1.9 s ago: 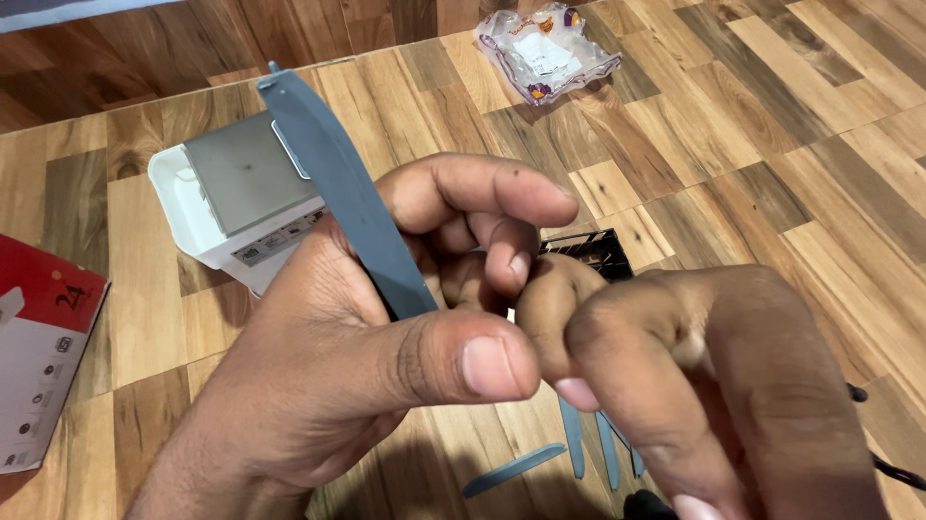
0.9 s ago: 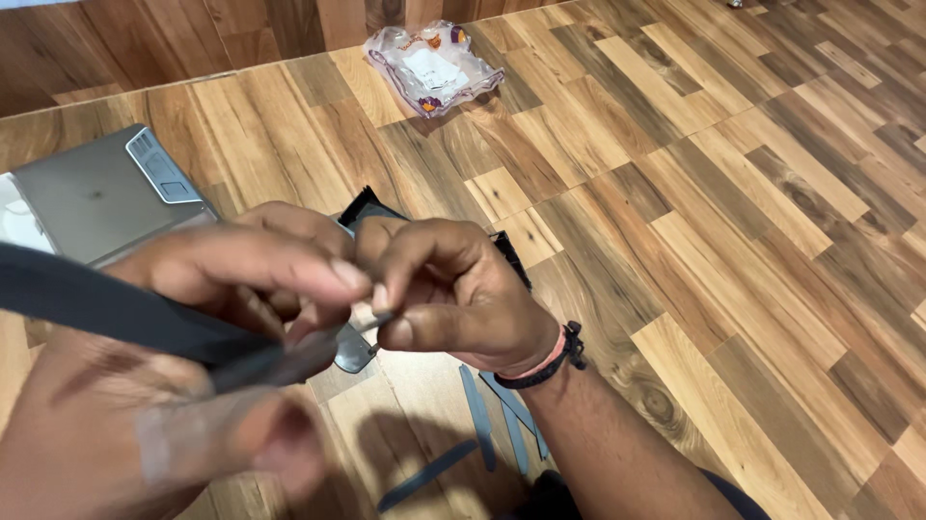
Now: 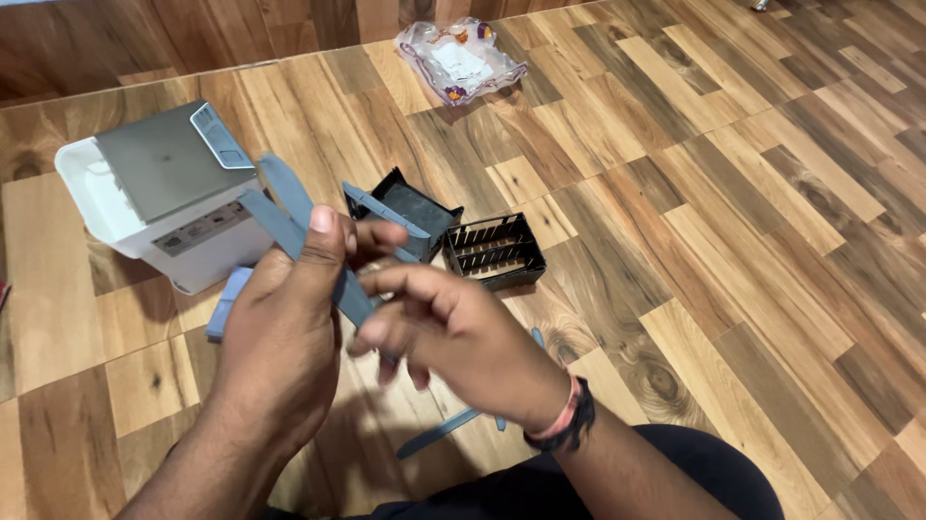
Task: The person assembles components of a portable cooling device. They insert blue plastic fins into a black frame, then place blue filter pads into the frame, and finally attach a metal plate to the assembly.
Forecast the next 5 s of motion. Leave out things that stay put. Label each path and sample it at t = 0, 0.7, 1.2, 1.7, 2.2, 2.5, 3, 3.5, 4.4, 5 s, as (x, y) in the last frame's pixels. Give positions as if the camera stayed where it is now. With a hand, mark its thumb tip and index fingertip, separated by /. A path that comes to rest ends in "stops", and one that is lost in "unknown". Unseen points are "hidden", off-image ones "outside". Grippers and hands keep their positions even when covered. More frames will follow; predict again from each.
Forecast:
bunch of blue plastic fins: (301, 253) (324, 266) (350, 267) (372, 319) (373, 373) (373, 349) (358, 311) (371, 325) (384, 358) (359, 343)
blue plastic fin: (321, 246) (389, 255) (359, 263) hidden hidden hidden hidden hidden hidden hidden
blue plastic fin: (438, 432) (438, 432) (438, 432) (438, 432) (416, 400) (397, 333) hidden hidden hidden hidden
left hand: (318, 216)/(378, 253) (324, 267)/(366, 253) (351, 266)/(378, 268) (387, 335)/(389, 337) (384, 371)/(392, 364) (386, 342)/(393, 331) (373, 311)/(372, 289) (384, 318)/(380, 287) (403, 348)/(398, 317) (369, 336)/(368, 316)
right hand: (386, 322)/(360, 305) (403, 303)/(376, 321) (412, 294)/(401, 316) (440, 411)/(436, 394) (437, 406)/(437, 402) (413, 339)/(408, 328) (458, 295)/(455, 281) (482, 371)/(491, 358) (411, 316)/(404, 306) (483, 381)/(509, 326)

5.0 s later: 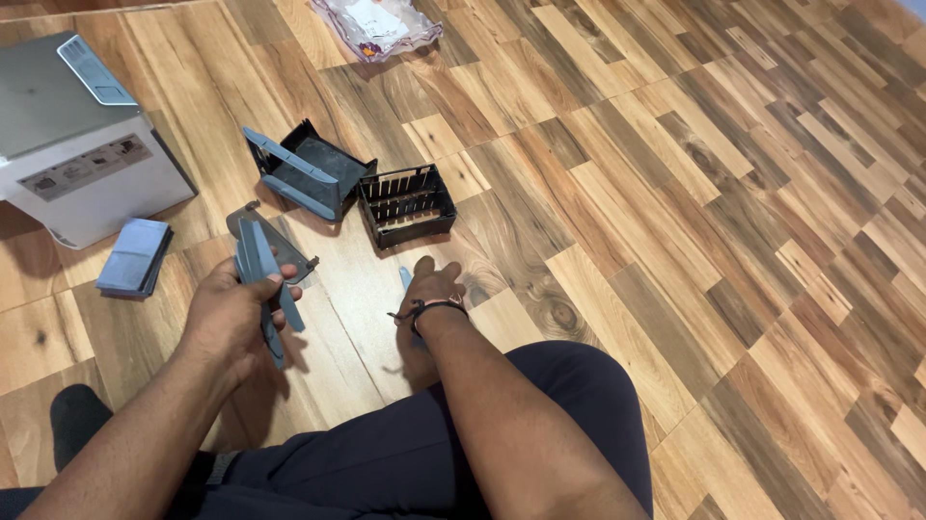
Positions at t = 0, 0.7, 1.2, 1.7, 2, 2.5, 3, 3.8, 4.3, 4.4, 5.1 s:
bunch of blue plastic fins: (265, 286) (271, 296) (261, 293) (266, 284) (267, 270) (283, 262) (281, 241) (264, 249) (276, 251) (295, 256) (261, 239)
blue plastic fin: hidden (350, 329) (314, 313) (319, 285) (324, 254) hidden hidden hidden hidden hidden hidden
blue plastic fin: hidden (371, 278) (374, 294) (328, 263) (338, 236) (316, 233) hidden hidden hidden hidden hidden
blue plastic fin: hidden (394, 351) (394, 351) (394, 351) (394, 351) (394, 351) (394, 351) (391, 345) (346, 226) (324, 243) hidden
left hand: (274, 278)/(274, 259) (275, 279)/(275, 265) (264, 265)/(269, 268) (274, 271)/(276, 252) (271, 253)/(268, 228) (295, 252)/(280, 207) (289, 235)/(275, 192) (269, 245)/(270, 218) (281, 239)/(295, 233) (296, 240)/(310, 230) (243, 193)/(258, 197)
right hand: (397, 322)/(423, 271) (371, 301)/(376, 269) (338, 340)/(321, 302) (322, 272)/(324, 253) (324, 241)/(323, 217) (307, 237)/(308, 224) (302, 221)/(302, 210) (371, 334)/(390, 316) (342, 209)/(328, 201) (324, 223)/(318, 203) (272, 288)/(277, 301)

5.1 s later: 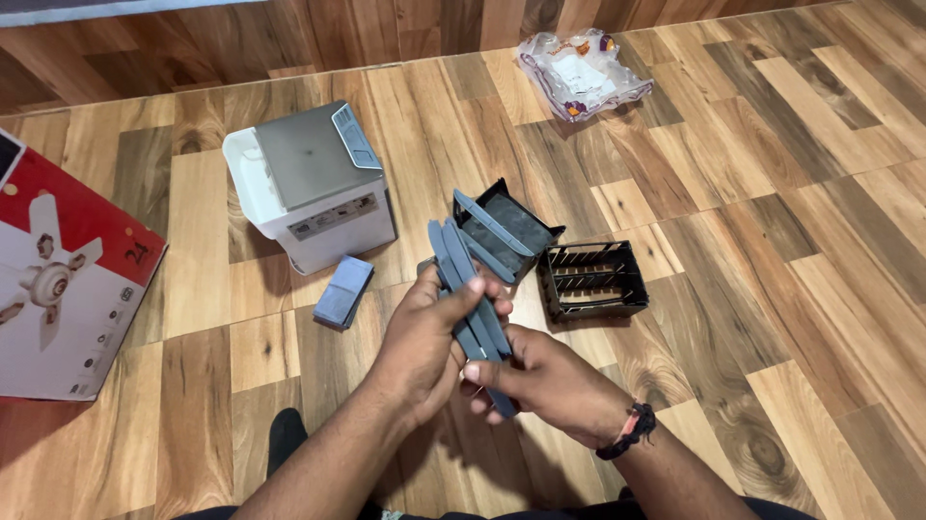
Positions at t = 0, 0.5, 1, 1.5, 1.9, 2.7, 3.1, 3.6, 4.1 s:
bunch of blue plastic fins: (472, 311) (474, 325) (483, 320) (498, 297) (504, 287) (467, 306) (463, 299) (476, 296) (478, 314)
left hand: (470, 269)/(476, 270) (435, 264)/(455, 252) (442, 258)/(472, 249) (499, 283)/(520, 297) (499, 286)/(512, 256) (463, 267)/(466, 230) (420, 239)/(458, 211) (473, 267)/(440, 189) (460, 255)/(464, 226)
right hand: (473, 360)/(470, 368) (469, 365)/(478, 360) (479, 350)/(489, 360) (509, 320)/(473, 312) (506, 320)/(488, 314) (465, 359)/(460, 337) (476, 337)/(462, 334) (487, 326)/(466, 331) (467, 351)/(469, 354)

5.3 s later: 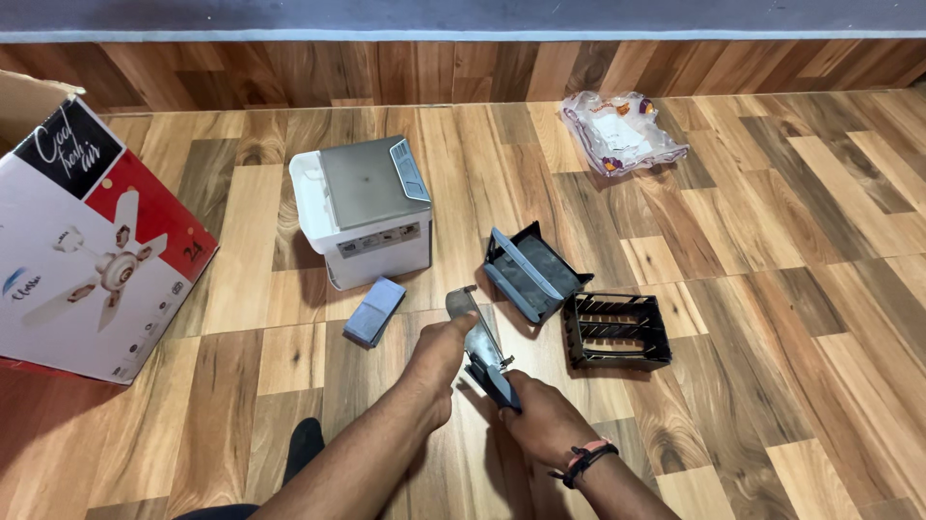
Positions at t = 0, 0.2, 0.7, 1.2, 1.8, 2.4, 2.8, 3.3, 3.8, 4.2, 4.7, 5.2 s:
bunch of blue plastic fins: (492, 384) (482, 410) (499, 421) stops
translucent grey cover plate: (476, 329) (477, 328) (480, 329) (503, 294) (558, 281) (539, 287) (527, 301) (541, 293) (540, 302) (552, 284) (529, 306) (537, 282)
left hand: (470, 315)/(476, 331) (475, 324)/(473, 340) (488, 355)/(455, 355) (456, 266)/(455, 246) (508, 287)/(495, 253) (544, 334)/(528, 323) (501, 284)/(498, 277) (495, 282)/(498, 277) (504, 287)/(505, 279) (482, 276)/(478, 275) (506, 291)/(540, 291) (488, 282)/(511, 286)
right hand: (504, 414)/(503, 387) (495, 415)/(492, 381) (502, 376)/(493, 364) (557, 346)/(548, 327) (651, 291)/(618, 289) (570, 315)/(561, 280) (570, 324)/(598, 258) (612, 295)/(590, 292) (595, 297)/(575, 296) (634, 287)/(606, 288) (539, 335)/(539, 293) (557, 323)/(569, 292)

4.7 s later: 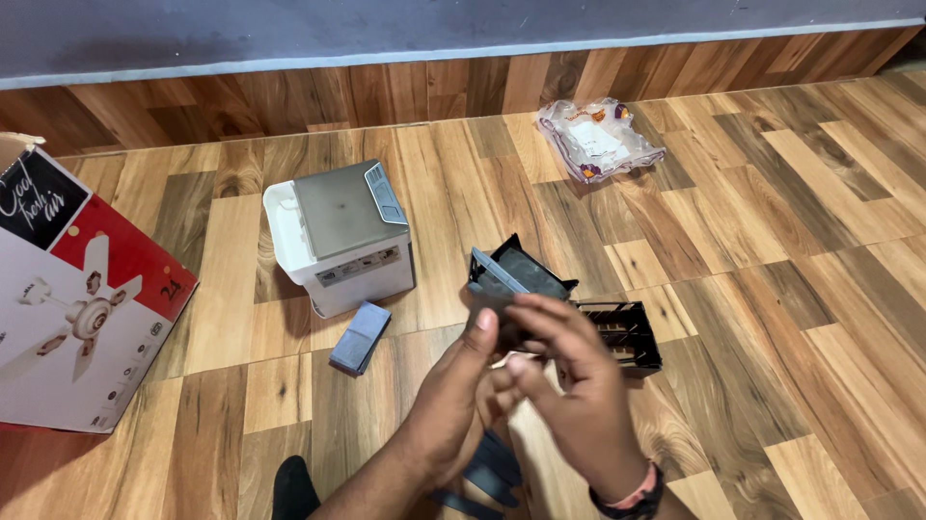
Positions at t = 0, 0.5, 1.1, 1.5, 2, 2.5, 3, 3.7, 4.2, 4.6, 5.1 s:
translucent grey cover plate: (506, 329) (510, 306) (519, 326) (515, 316) (534, 325) (529, 322) (531, 322) (532, 301) (523, 311) (492, 303) (493, 332)
left hand: (481, 317)/(518, 313) (462, 308)/(487, 310) (497, 329)/(474, 298) (455, 303)/(480, 304) (477, 313)/(497, 307) (473, 309)/(491, 305) (500, 326)/(492, 315) (476, 310)/(481, 283) (479, 310)/(486, 309) (416, 307)/(441, 290) (457, 306)/(480, 316)
right hand: (516, 360)/(515, 316) (533, 347)/(541, 317) (550, 325)/(563, 292) (596, 311)/(578, 285) (590, 318)/(590, 302) (598, 320)/(580, 294) (591, 314)/(582, 307) (606, 307)/(593, 265) (557, 328)/(564, 291) (573, 314)/(563, 279) (495, 372)/(498, 332)

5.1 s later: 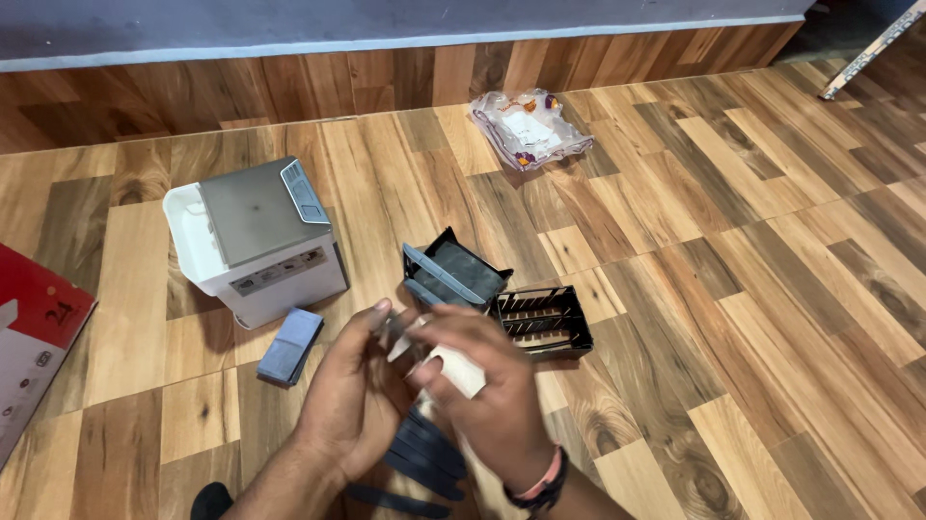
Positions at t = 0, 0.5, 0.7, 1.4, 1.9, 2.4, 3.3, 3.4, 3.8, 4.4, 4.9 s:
translucent grey cover plate: (405, 335) (415, 321) (416, 312) (401, 327) (384, 388) (398, 404) stops
black tray with blue frame: (454, 273) (454, 273) (454, 273) (454, 273) (454, 273) (440, 280) (448, 297) (442, 289) (400, 289) (441, 313) (436, 303)
left hand: (379, 308)/(408, 315) (371, 302)/(416, 311) (356, 304)/(401, 305) (349, 324)/(352, 314) (378, 362)/(363, 339) (398, 369)/(377, 336) (409, 324)/(380, 286) (405, 331)/(372, 281) (394, 325)/(375, 277) (400, 324)/(406, 298) (301, 273)/(386, 285)
right hand: (417, 375)/(419, 332) (455, 343)/(431, 301) (472, 338)/(437, 295) (453, 344)/(451, 323) (452, 382)/(445, 360) (457, 340)/(451, 311) (514, 318)/(519, 272) (504, 326)/(508, 273) (446, 378)/(463, 296) (522, 309)/(527, 281) (505, 322)/(516, 295)

